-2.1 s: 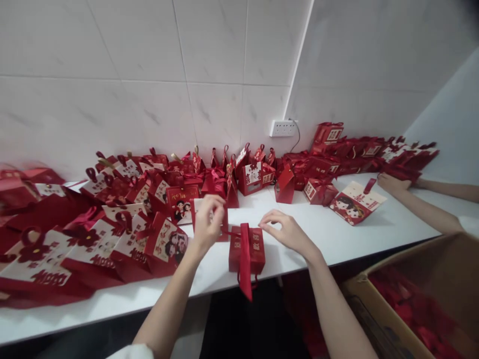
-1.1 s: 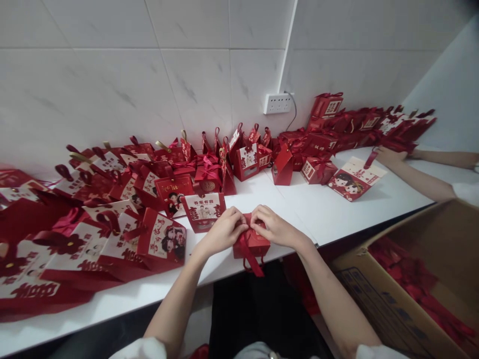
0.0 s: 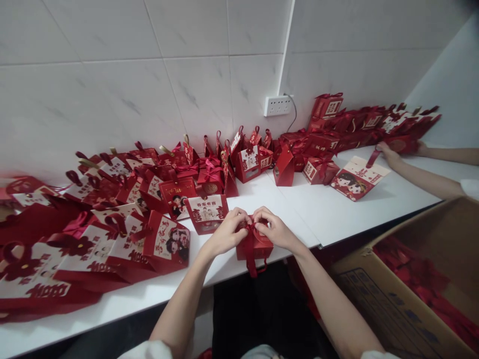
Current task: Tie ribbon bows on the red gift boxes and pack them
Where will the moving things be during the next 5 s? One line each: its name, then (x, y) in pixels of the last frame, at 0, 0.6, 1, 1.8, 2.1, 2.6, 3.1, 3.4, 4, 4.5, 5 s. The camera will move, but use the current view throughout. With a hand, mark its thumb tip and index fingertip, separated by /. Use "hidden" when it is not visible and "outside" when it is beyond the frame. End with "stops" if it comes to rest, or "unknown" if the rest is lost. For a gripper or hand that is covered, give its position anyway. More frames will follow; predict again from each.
red gift box with gold characters: (254, 242) (260, 246) (266, 248) (270, 245) (272, 245) (266, 243) (248, 218) (231, 192) (242, 180) (242, 183) (242, 187)
red satin ribbon: (251, 245) (257, 241) (264, 235) (269, 229) (270, 222) (265, 214) (249, 185) (232, 164) (244, 157) (245, 160) (241, 156)
left hand: (244, 231)/(252, 228) (245, 235)/(257, 235) (258, 240)/(260, 239) (250, 210)/(246, 214) (244, 192)/(236, 193) (248, 162)/(252, 169) (241, 155)/(240, 164) (227, 147)/(229, 160) (239, 151)/(236, 161) (248, 166)/(244, 172) (247, 169)/(246, 182)
right hand: (257, 224)/(256, 226) (270, 231)/(274, 232) (266, 207)/(267, 226) (330, 182)/(315, 184) (321, 173)/(306, 184) (284, 174)/(272, 171) (253, 151)/(248, 152) (233, 152)/(238, 154) (246, 150)/(251, 153) (237, 159)/(242, 160) (237, 155)/(242, 146)

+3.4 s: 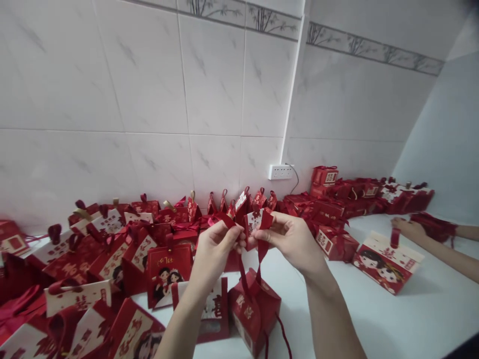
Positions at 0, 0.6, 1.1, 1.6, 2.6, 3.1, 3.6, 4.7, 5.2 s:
red gift box with gold characters: (254, 311) (266, 303) (266, 311) (266, 320) (263, 322) (263, 326) (263, 326) (263, 347) (259, 339)
red satin ribbon: (251, 254) (264, 249) (267, 254) (261, 246) (249, 263) (248, 259) (247, 258) (263, 285) (258, 320)
left hand: (243, 224)/(242, 237) (256, 229)/(250, 237) (268, 251)/(261, 257) (267, 255)/(264, 273) (258, 255)/(262, 253) (255, 255)/(264, 250) (255, 251)/(262, 247) (228, 281)/(230, 277) (195, 327)/(195, 322)
right hand: (251, 232)/(254, 231) (267, 233)/(271, 235) (256, 245)/(262, 246) (256, 237)/(260, 225) (255, 274)/(263, 266) (256, 260)/(256, 254) (260, 249)/(263, 250) (302, 269)/(309, 257) (347, 320)/(361, 307)

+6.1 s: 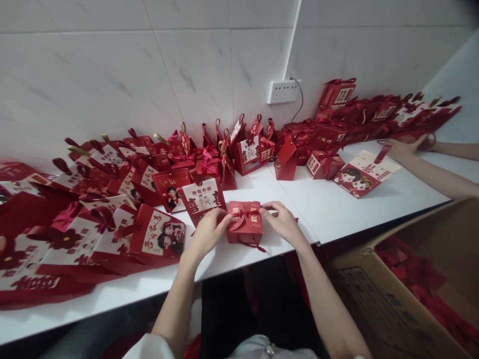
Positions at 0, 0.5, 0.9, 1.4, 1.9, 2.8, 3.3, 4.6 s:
red gift box with gold characters: (245, 222) (246, 223) (247, 222) (248, 225) (251, 228) stops
left hand: (231, 214)/(229, 218) (229, 217)/(222, 231) (227, 216)/(222, 225) (229, 217)/(220, 226) (227, 222)/(219, 231) (235, 219)/(232, 225) (244, 225)/(234, 230) (246, 211)/(247, 213)
right hand: (261, 207)/(262, 209) (259, 214)/(266, 228) (261, 210)/(264, 217) (266, 211)/(272, 222) (270, 214)/(278, 224) (251, 211)/(243, 210) (249, 211)/(242, 211) (252, 212)/(249, 212)

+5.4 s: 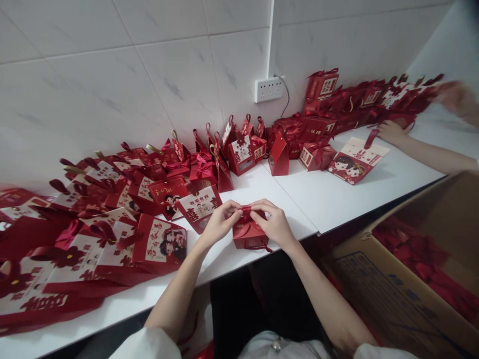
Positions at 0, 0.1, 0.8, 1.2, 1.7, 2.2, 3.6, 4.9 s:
red satin ribbon: (246, 212) (246, 212) (247, 210) (249, 213) (248, 212) (251, 217) (250, 219) (254, 223)
left hand: (244, 211)/(242, 212) (244, 210)/(242, 212) (248, 211)/(245, 213) (248, 211)/(243, 213) (249, 211)/(237, 216) (238, 216)/(234, 221) (234, 221)/(231, 229) (243, 227)/(253, 220)
right hand: (252, 212)/(248, 213) (252, 211)/(248, 213) (253, 211)/(248, 211) (255, 212)/(254, 210) (253, 218)/(250, 218) (262, 217)/(257, 219) (270, 223)/(264, 225) (275, 213)/(277, 221)

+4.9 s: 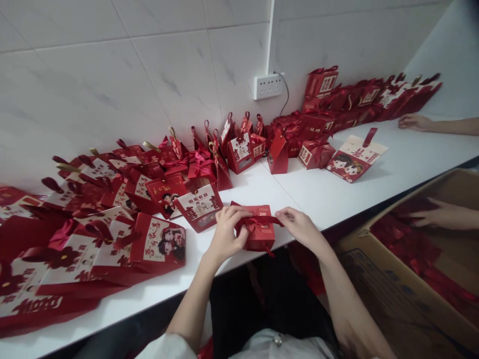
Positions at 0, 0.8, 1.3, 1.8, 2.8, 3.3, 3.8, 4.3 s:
red satin ribbon: (254, 221) (255, 210) (256, 213) (255, 212) (253, 219) (253, 218) (246, 218) (253, 215)
left hand: (243, 225)/(252, 218) (249, 216)/(256, 213) (251, 217)/(257, 213) (251, 216)/(256, 211) (239, 222)/(234, 232) (239, 223)/(235, 225) (240, 225)/(249, 221) (239, 228)/(255, 217)
right hand: (274, 211)/(277, 219) (264, 192)/(268, 191) (260, 206)/(266, 226) (261, 218)/(266, 226) (265, 217)/(270, 223) (258, 200)/(258, 200) (241, 211)/(239, 213) (259, 193)/(259, 195)

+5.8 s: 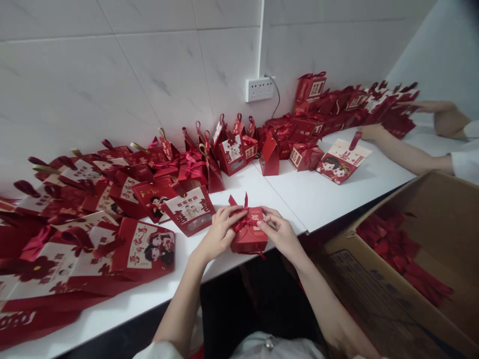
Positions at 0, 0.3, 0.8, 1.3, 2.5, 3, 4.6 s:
red gift box with gold characters: (249, 230) (248, 231) (249, 231) (248, 231) (250, 238) (253, 241) (253, 240)
red satin ribbon: (243, 218) (242, 219) (245, 220) (247, 220) (246, 226) (257, 228) (250, 227)
left hand: (234, 226)/(248, 212) (235, 225)/(248, 212) (232, 224)/(224, 205) (230, 228)/(224, 240) (229, 232)/(240, 223) (233, 239)/(255, 224) (233, 234)/(249, 218)
right hand: (256, 221)/(260, 228) (261, 218)/(261, 225) (264, 219)/(266, 226) (265, 220)/(264, 223) (238, 216)/(244, 219) (268, 227)/(269, 226) (265, 229)/(275, 242)

